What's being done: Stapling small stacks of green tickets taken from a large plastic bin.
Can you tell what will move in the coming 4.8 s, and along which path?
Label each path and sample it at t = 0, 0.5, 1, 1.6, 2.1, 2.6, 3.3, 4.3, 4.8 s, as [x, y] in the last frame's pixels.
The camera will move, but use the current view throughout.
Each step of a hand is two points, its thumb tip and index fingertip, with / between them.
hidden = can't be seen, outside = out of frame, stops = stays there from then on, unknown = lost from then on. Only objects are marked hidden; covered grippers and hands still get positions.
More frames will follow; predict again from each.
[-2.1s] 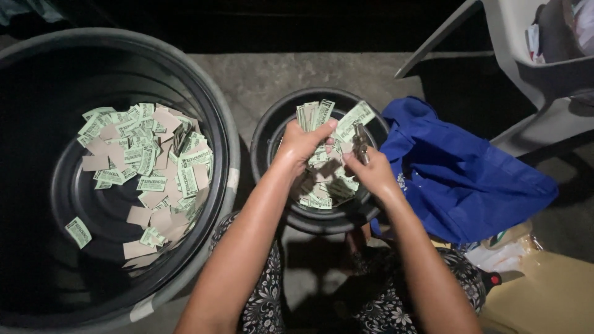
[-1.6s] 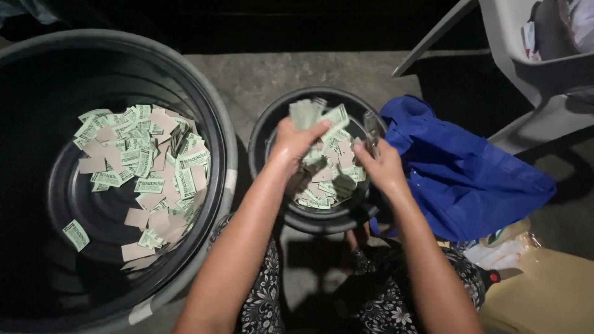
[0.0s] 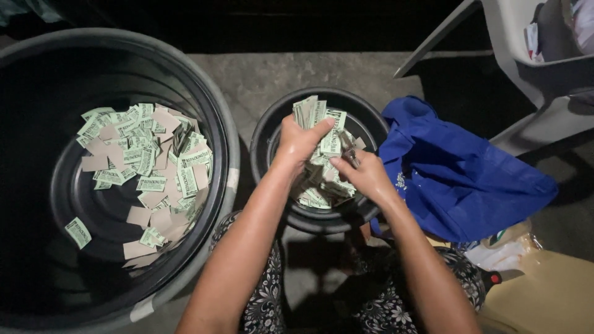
metal plier stapler: [349, 151] [381, 127] [353, 145] [349, 153] [348, 153] [365, 129] [364, 136] [346, 157] [367, 132]
stack of green tickets: [312, 116] [330, 140] [310, 114] [314, 119] [313, 117] [319, 123] [312, 116] [312, 113] [321, 121]
left hand: [337, 119]/[322, 118] [368, 162]/[336, 139] [338, 120]/[321, 117] [333, 126]/[322, 122] [337, 129]/[324, 123] [342, 134]/[330, 132] [337, 128]/[327, 121] [336, 123]/[326, 116] [333, 130]/[326, 130]
right hand: [329, 159]/[345, 170] [348, 141]/[359, 133] [334, 154]/[341, 152] [331, 162]/[346, 170] [332, 165]/[350, 173] [354, 148]/[352, 142] [348, 151]/[355, 144] [331, 168]/[343, 172] [353, 140]/[352, 141]

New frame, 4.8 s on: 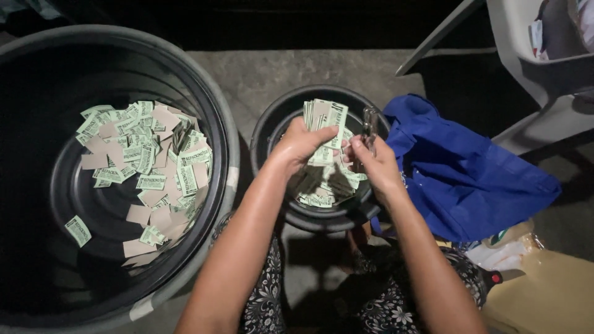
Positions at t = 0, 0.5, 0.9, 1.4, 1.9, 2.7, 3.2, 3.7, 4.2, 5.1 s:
metal plier stapler: [368, 130] [350, 147] [369, 133] [358, 135] [355, 140] [354, 144] [358, 137] [372, 142] [332, 152] [326, 156]
stack of green tickets: [322, 119] [315, 116] [301, 110] [328, 121] [315, 112] [319, 116] [314, 114] [243, 94] [293, 163] [267, 165]
left hand: [334, 128]/[327, 128] [337, 129]/[326, 118] [335, 114]/[323, 117] [353, 136]/[346, 132] [330, 124]/[314, 123] [337, 128]/[318, 124] [333, 125]/[321, 122] [262, 92]/[257, 76] [304, 162]/[301, 159] [269, 169]/[262, 163]
right hand: [355, 138]/[353, 140] [330, 148]/[341, 159] [349, 144]/[356, 148] [335, 150]/[348, 139] [343, 150]/[344, 146] [334, 150]/[345, 158] [342, 148]/[347, 146] [356, 154]/[361, 153] [321, 161]/[333, 159] [316, 168]/[322, 167]

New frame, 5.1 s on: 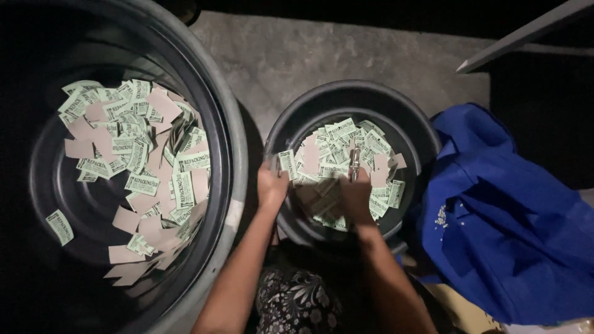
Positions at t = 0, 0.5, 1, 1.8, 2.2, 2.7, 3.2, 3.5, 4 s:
metal plier stapler: [354, 164] [301, 164] [363, 153] [298, 178] [319, 172] [351, 157] [334, 166] [345, 161] [389, 167]
stack of green tickets: [283, 166] [275, 188] [276, 187] [272, 194] [273, 195] [275, 196] [274, 196] [275, 195] [316, 146]
left hand: [285, 171]/[277, 162] [282, 182]/[276, 184] [286, 182]/[275, 183] [282, 182]/[274, 189] [280, 186]/[288, 191] [288, 191]/[287, 192] [280, 191]/[280, 190] [288, 188]/[285, 192] [342, 156]/[334, 152]
right hand: [340, 178]/[346, 176] [298, 176]/[305, 164] [352, 167]/[360, 157] [286, 186]/[306, 181] [309, 182]/[317, 178] [346, 173]/[349, 161] [341, 180]/[339, 174] [340, 174]/[344, 171] [363, 180]/[365, 177]

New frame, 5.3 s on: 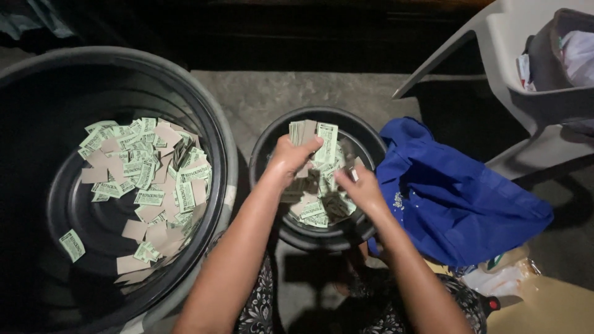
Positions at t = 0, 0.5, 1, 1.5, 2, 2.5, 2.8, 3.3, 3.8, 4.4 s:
metal plier stapler: [349, 165] [366, 135] [376, 137] [340, 162] [373, 139] [384, 137] [378, 138] [344, 160] [371, 143] [349, 154]
stack of green tickets: [306, 136] [327, 155] [320, 142] [307, 132] [324, 145] [319, 144] [315, 139] [302, 129] stops
left hand: [324, 137]/[314, 141] [348, 176]/[336, 165] [335, 150]/[325, 146] [325, 139]/[314, 139] [344, 161]/[331, 155] [342, 152]/[330, 152] [335, 155]/[321, 145] [325, 145]/[304, 133] [319, 142]/[307, 141] [325, 136]/[315, 129]
right hand: [329, 170]/[345, 176] [341, 146]/[347, 145] [349, 151]/[355, 145] [330, 169]/[340, 182] [351, 153]/[358, 142] [351, 153]/[358, 144] [348, 151]/[355, 145] [332, 169]/[343, 180] [352, 156]/[357, 151] [335, 167]/[339, 167]

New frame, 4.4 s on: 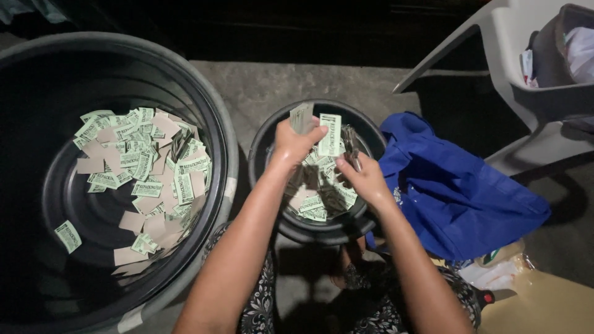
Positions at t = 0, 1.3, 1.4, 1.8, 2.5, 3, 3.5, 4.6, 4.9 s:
metal plier stapler: [351, 148] [335, 155] [344, 149] [363, 141] [370, 137] [369, 139] [346, 154] [371, 137] [380, 136]
stack of green tickets: [303, 122] [317, 124] [322, 126] [318, 128] [318, 128] [317, 128] [310, 123] [324, 140] [325, 136]
left hand: [327, 129]/[317, 122] [328, 115]/[336, 132] [340, 131]/[329, 138] [343, 134]/[336, 135] [338, 139]/[327, 135] [323, 139]/[313, 135] [322, 133]/[312, 133] [340, 158]/[328, 150] [338, 161]/[329, 149]
right hand: [336, 162]/[340, 161] [328, 161]/[331, 149] [330, 157]/[339, 144] [338, 155]/[344, 141] [345, 151]/[347, 146] [344, 151]/[348, 150] [325, 164]/[338, 175] [348, 150]/[359, 137] [355, 148]/[366, 133]

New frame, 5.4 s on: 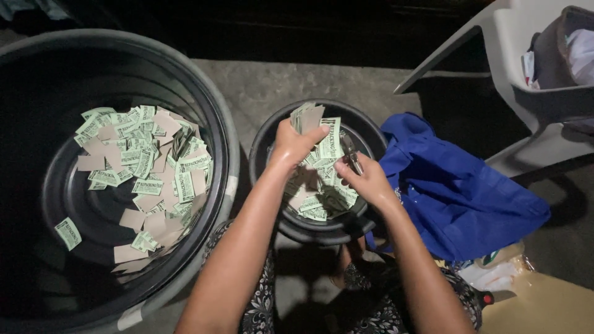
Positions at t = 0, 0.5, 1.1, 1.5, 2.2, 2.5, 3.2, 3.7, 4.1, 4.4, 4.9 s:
metal plier stapler: [350, 154] [356, 152] [365, 137] [372, 134] [386, 135] [376, 135] [364, 145] [383, 135] [391, 131] [389, 132] [350, 153]
stack of green tickets: [309, 122] [307, 120] [328, 130] [325, 129] [316, 126] [316, 124] [325, 140] [327, 137] [328, 141] [324, 138] [307, 122]
left hand: [324, 132]/[311, 129] [327, 128]/[312, 131] [345, 139]/[343, 139] [338, 137]/[335, 135] [341, 136]/[332, 130] [338, 132]/[328, 131] [347, 150]/[338, 153] [349, 149]/[339, 144] [361, 149]/[353, 144] [346, 155]/[338, 146] [320, 134]/[304, 130]
right hand: [336, 163]/[342, 162] [339, 163]/[352, 165] [333, 151]/[349, 138] [340, 151]/[353, 137] [350, 149]/[362, 138] [346, 156]/[356, 141] [346, 169]/[351, 147] [353, 153]/[363, 139] [355, 150]/[365, 137] [356, 152]/[366, 139] [329, 163]/[338, 168]

